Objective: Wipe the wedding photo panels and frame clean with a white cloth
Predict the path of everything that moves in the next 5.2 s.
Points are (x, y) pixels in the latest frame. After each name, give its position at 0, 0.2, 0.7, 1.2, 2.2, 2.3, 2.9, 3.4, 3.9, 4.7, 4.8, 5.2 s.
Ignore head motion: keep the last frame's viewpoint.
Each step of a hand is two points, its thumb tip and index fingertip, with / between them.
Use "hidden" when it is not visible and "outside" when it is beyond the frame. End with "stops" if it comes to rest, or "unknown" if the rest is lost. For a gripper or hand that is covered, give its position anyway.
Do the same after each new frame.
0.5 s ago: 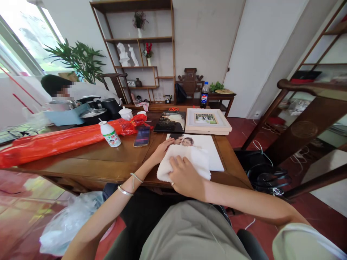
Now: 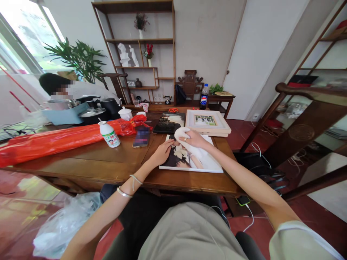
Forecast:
white cleaning cloth: (188, 139) (180, 135) (198, 139) (189, 161) (199, 142) (203, 141) (195, 154) (211, 153) (209, 142) (205, 146) (204, 141) (196, 159)
right hand: (179, 138)/(180, 139) (170, 133)/(172, 135) (189, 136)/(190, 140) (186, 173)/(185, 170) (196, 152)/(194, 151) (199, 148)/(197, 147) (200, 167)/(194, 167) (214, 168)/(208, 169) (206, 151)/(206, 151) (203, 157)/(199, 156) (202, 150)/(198, 149) (196, 175)/(190, 173)

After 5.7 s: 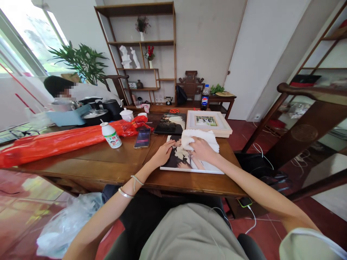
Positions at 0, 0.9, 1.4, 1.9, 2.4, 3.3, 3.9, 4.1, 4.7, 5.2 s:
white cleaning cloth: (199, 140) (193, 146) (187, 158) (180, 135) (200, 139) (197, 139) (197, 151) (204, 141) (200, 151) (207, 148)
right hand: (192, 151)/(190, 149) (186, 156)/(186, 153) (177, 171)/(178, 169) (170, 133)/(173, 134) (193, 141)/(196, 142) (191, 148)/(190, 147) (197, 162)/(192, 160) (200, 150)/(197, 149) (198, 163)/(194, 162) (203, 159)/(199, 158)

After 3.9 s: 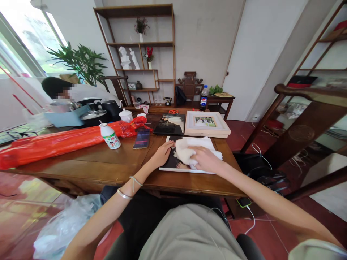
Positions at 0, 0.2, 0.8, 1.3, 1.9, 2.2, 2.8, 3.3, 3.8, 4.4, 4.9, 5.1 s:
white cleaning cloth: (195, 151) (202, 142) (198, 151) (206, 148) (208, 142) (209, 151) (205, 146) (196, 159) (200, 140) (192, 162) (199, 141) (191, 156)
right hand: (195, 162)/(190, 161) (198, 151)/(196, 150) (197, 164)/(192, 162) (201, 159)/(198, 159) (204, 149)/(202, 148) (207, 162)/(203, 161) (202, 154)/(200, 153) (194, 173)/(191, 173) (194, 148)/(193, 146) (190, 178)/(187, 177) (194, 150)/(192, 148) (188, 168)/(186, 166)

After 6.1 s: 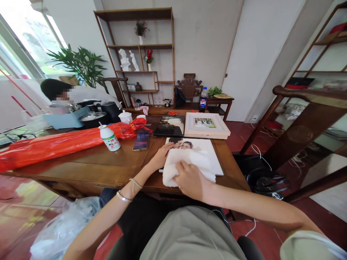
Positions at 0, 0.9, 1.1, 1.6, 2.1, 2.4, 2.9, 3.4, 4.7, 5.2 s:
white cleaning cloth: (187, 164) (180, 138) (193, 139) (195, 158) (202, 145) (205, 145) (200, 156) (207, 149) (203, 155) (206, 142)
right hand: (179, 181)/(179, 178) (178, 142)/(180, 140) (191, 144)/(193, 143) (192, 172)/(190, 170) (195, 151)/(197, 150) (199, 153)/(200, 152) (197, 168)/(196, 166) (202, 159)/(201, 158) (201, 167)/(196, 164) (205, 149)/(200, 149)

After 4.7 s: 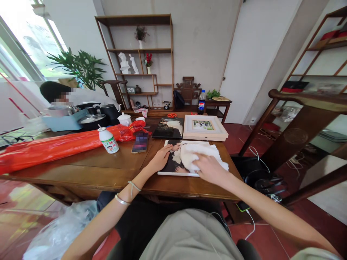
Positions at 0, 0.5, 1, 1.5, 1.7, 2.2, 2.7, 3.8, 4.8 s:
white cleaning cloth: (201, 157) (204, 144) (203, 154) (199, 147) (198, 144) (189, 164) (194, 143) (199, 145) (200, 144)
right hand: (199, 168)/(194, 166) (202, 151)/(198, 150) (200, 166)/(195, 164) (193, 156)/(193, 154) (191, 153)/(191, 151) (180, 181)/(180, 176) (185, 151)/(186, 149) (192, 154)/(192, 152) (197, 148)/(197, 146)

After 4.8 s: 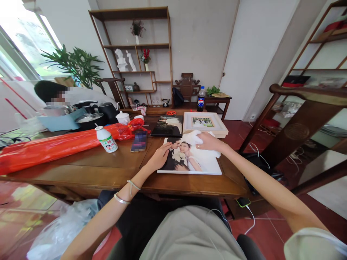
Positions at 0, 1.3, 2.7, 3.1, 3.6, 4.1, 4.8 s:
white cleaning cloth: (200, 142) (193, 159) (196, 152) (199, 145) (194, 157) (200, 148) (194, 158)
right hand: (197, 145)/(196, 144) (192, 174)/(187, 171) (198, 168)/(191, 166) (197, 156)/(193, 155) (198, 172)/(191, 170) (199, 161)/(195, 160) (195, 175)/(189, 171)

